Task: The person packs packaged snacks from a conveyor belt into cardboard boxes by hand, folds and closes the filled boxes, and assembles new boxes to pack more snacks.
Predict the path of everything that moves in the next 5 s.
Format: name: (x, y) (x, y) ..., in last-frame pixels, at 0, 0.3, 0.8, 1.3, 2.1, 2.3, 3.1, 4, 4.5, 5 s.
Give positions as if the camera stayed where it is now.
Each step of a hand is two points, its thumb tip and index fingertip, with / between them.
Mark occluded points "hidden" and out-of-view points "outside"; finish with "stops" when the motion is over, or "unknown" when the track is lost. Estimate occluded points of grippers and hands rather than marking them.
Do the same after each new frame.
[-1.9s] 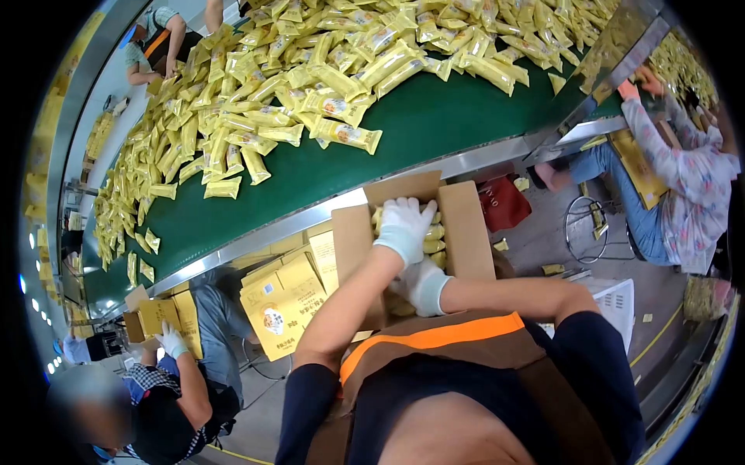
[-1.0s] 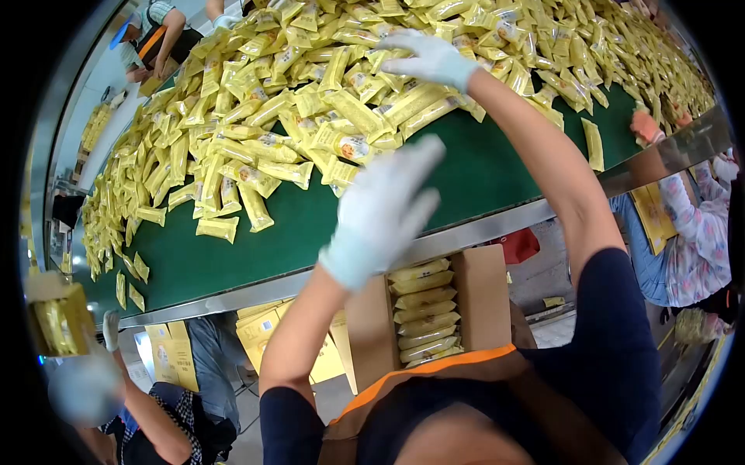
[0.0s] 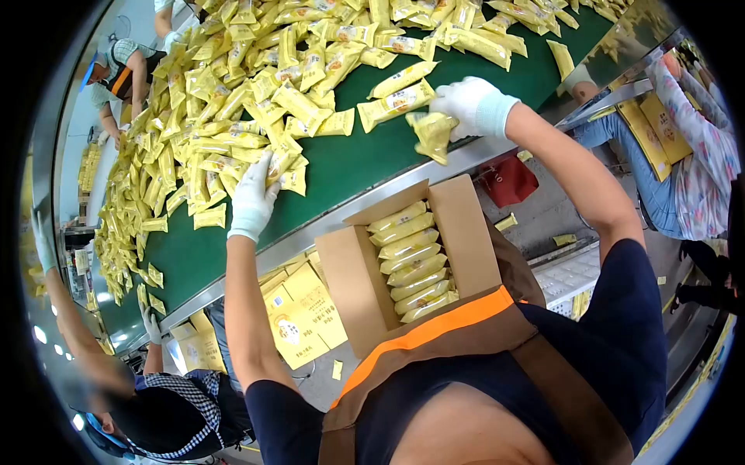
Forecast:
bunch of yellow snack packets: (283, 172) (275, 185) (287, 186) (287, 156) (304, 176) (299, 170) (279, 117) (284, 159) (290, 193) (391, 243)
bunch of yellow snack packets: (434, 131) (441, 115) (410, 111) (431, 115) (407, 104) (428, 105) (424, 107) (419, 103) (443, 126) (402, 311)
left hand: (278, 182)/(268, 152) (278, 200)/(255, 185) (282, 205)/(273, 182) (296, 170)/(270, 144) (307, 202)/(285, 164) (308, 196)/(271, 156) (279, 95)/(256, 98) (300, 183)/(269, 137) (302, 221)/(257, 181) (376, 308)/(375, 223)
right hand: (453, 135)/(441, 112) (444, 122)/(453, 103) (412, 135)/(411, 100) (442, 141)/(428, 97) (422, 131)/(404, 88) (442, 135)/(429, 87) (440, 133)/(432, 90) (433, 131)/(431, 88) (443, 196)/(405, 126) (415, 329)/(382, 296)

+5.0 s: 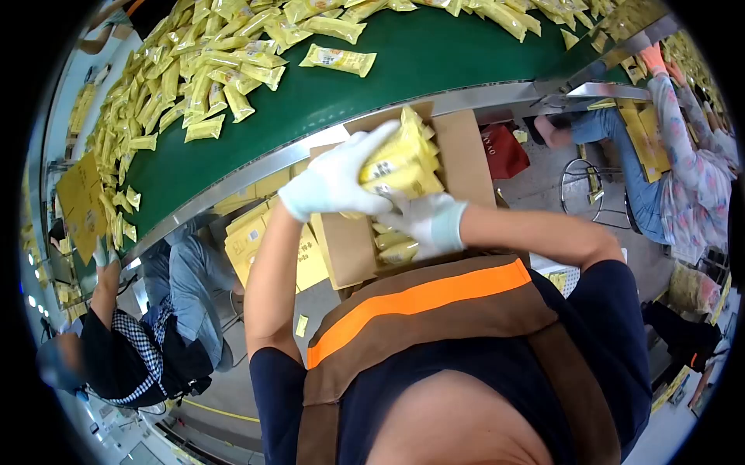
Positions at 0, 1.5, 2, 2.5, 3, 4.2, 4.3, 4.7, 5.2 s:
open yellow cardboard box: (402, 203) (402, 203) (402, 203) (402, 203) (402, 203) (351, 124) (296, 3) hidden hidden
bunch of yellow snack packets: (396, 242) (410, 221) (410, 221) (410, 221) (410, 221) hidden hidden hidden hidden
pair of yellow snack packets: hidden (336, 74) (340, 63) (302, 92) (277, 106) hidden hidden hidden hidden
pair of yellow snack packets: hidden (359, 26) (411, 29) (434, 28) (411, 33) hidden hidden hidden hidden
left hand: (384, 210)/(395, 125) (330, 90)/(334, 63) (333, 76)/(331, 48) (296, 117)/(289, 81) (287, 127)/(269, 97) (308, 177)/(307, 157) (347, 200)/(339, 177) (364, 211)/(344, 187) (351, 203)/(330, 184)
right hand: (413, 255)/(381, 217) (358, 37)/(342, 25) (428, 42)/(420, 18) (459, 44)/(440, 28) (413, 55)/(408, 26) (480, 151)/(468, 115) outside unknown

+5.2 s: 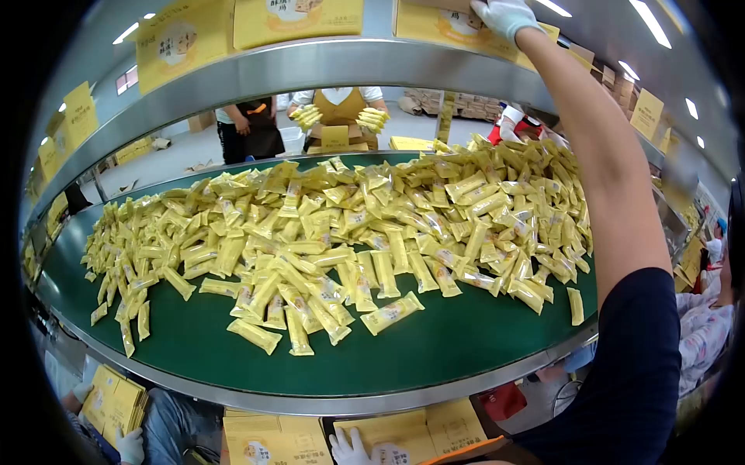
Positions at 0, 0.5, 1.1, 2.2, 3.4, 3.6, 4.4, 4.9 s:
yellow folding carton: (407, 439) (406, 443) (389, 464) (291, 462) outside outside (424, 455) (421, 456)
stack of flat yellow cartons: (274, 442) (274, 442) (274, 442) (285, 459) outside outside outside outside
left hand: (379, 446)/(363, 428) (351, 448)/(322, 438) outside outside outside outside outside (348, 464)/(357, 463)
right hand: outside (470, 327)/(456, 312) (441, 431)/(437, 426) (300, 426)/(303, 418) outside outside/(521, 457) (543, 451)/(518, 438) (506, 436)/(497, 430)

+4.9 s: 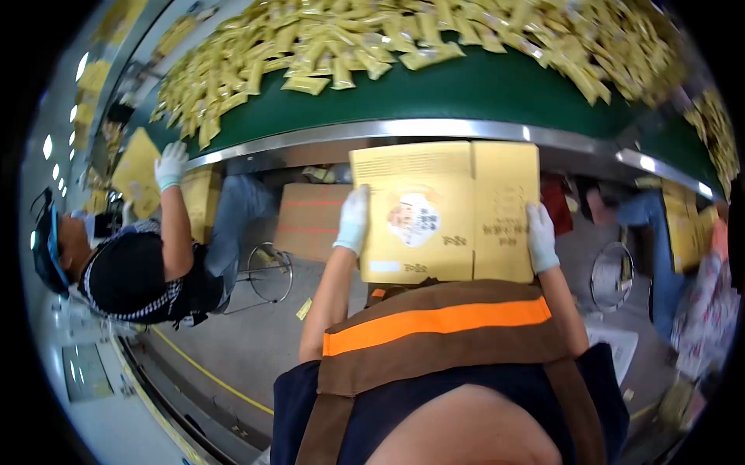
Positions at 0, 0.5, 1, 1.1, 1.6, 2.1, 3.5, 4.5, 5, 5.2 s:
yellow folding carton: (446, 212) (448, 203) (442, 203) (438, 202) (437, 162) (441, 171) (467, 179) (443, 194) (439, 187) (439, 187)
stack of flat yellow cartons: (446, 216) (446, 203) (440, 204) (437, 203) (522, 174) stops
left hand: (364, 185)/(377, 193) (386, 172)/(383, 170) (377, 174)/(366, 169) (372, 174)/(363, 166) (355, 169)/(363, 148) (358, 141)/(330, 101) (406, 195)/(401, 169) (410, 188)/(394, 148) (333, 76)/(329, 62) (374, 73)/(367, 56)
right hand: (530, 206)/(525, 202) (528, 204)/(522, 197) (518, 201)/(528, 183) (519, 199)/(525, 181) (544, 129)/(539, 91) (488, 125)/(497, 137) (525, 189)/(507, 175) (481, 205)/(482, 174) (557, 25)/(572, 33) (481, 30)/(498, 21)

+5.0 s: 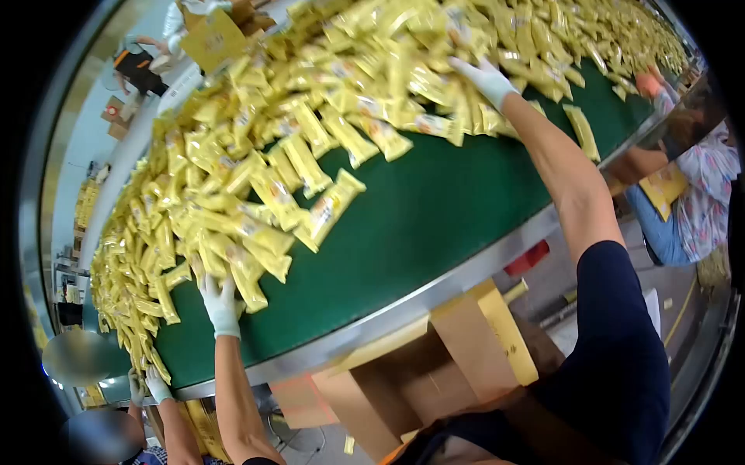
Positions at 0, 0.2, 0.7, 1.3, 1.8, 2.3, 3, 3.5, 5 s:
bunch of yellow snack packets: hidden hidden (294, 280) (386, 246) (346, 252) (319, 263) (316, 291) (301, 269) (300, 254)
bunch of yellow snack packets: hidden hidden (401, 275) (442, 266) (476, 187) (473, 168) (350, 186) (394, 251) (412, 242)
left hand: (234, 281)/(219, 265) (273, 262)/(253, 242) (302, 299)/(273, 272) (377, 267)/(384, 222) (343, 283)/(340, 237) (330, 288)/(310, 255) (331, 308)/(310, 277) (321, 298)/(293, 256) (332, 288)/(278, 238)
right hand: (457, 61)/(471, 55) (369, 134)/(382, 98) (409, 276)/(377, 242) (459, 270)/(459, 244) (483, 210)/(492, 179) (480, 184)/(490, 171) (342, 213)/(364, 171) (417, 284)/(404, 240) (437, 267)/(417, 215)

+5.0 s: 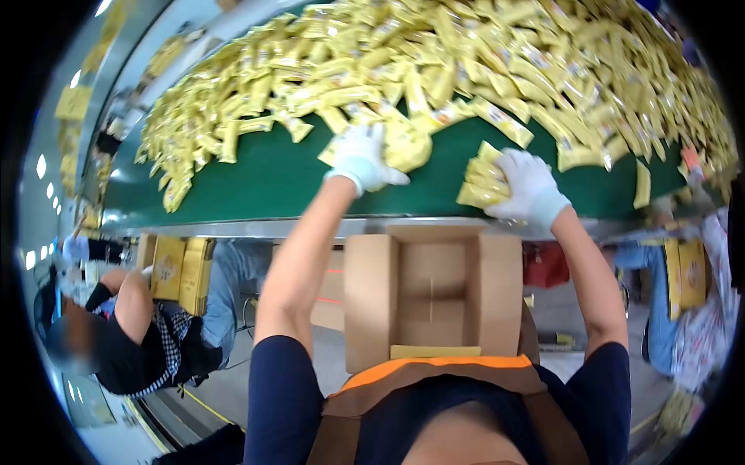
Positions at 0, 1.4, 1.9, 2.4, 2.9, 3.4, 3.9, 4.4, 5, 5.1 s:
bunch of yellow snack packets: (393, 144) (452, 288) (457, 282) (451, 279) (450, 270) stops
bunch of yellow snack packets: (484, 180) (416, 340) (420, 343) (441, 352) (426, 337) (442, 319) stops
yellow snack packet: hidden hidden hidden hidden hidden hidden (477, 192) (489, 197) (405, 181) (402, 179)
small bunch of yellow snack packets: hidden hidden hidden hidden hidden hidden (515, 149) (506, 173) (535, 162) (531, 161)
left hand: (404, 183)/(380, 126) (413, 317)/(448, 240) (435, 303)/(464, 256) (435, 298)/(464, 257) (448, 282)/(469, 267) (381, 135)/(365, 107) (351, 197)/(345, 173) (462, 203)/(472, 173) (381, 185)/(380, 164) (380, 190)/(374, 166)
right hand: (494, 208)/(498, 162) (431, 332)/(405, 315) (436, 353)/(412, 331) (458, 341)/(455, 329) (446, 357)/(440, 353) (450, 73)/(464, 43) (522, 160)/(518, 127) (515, 177)/(522, 171) (537, 175)/(550, 162) (528, 173)/(543, 163)

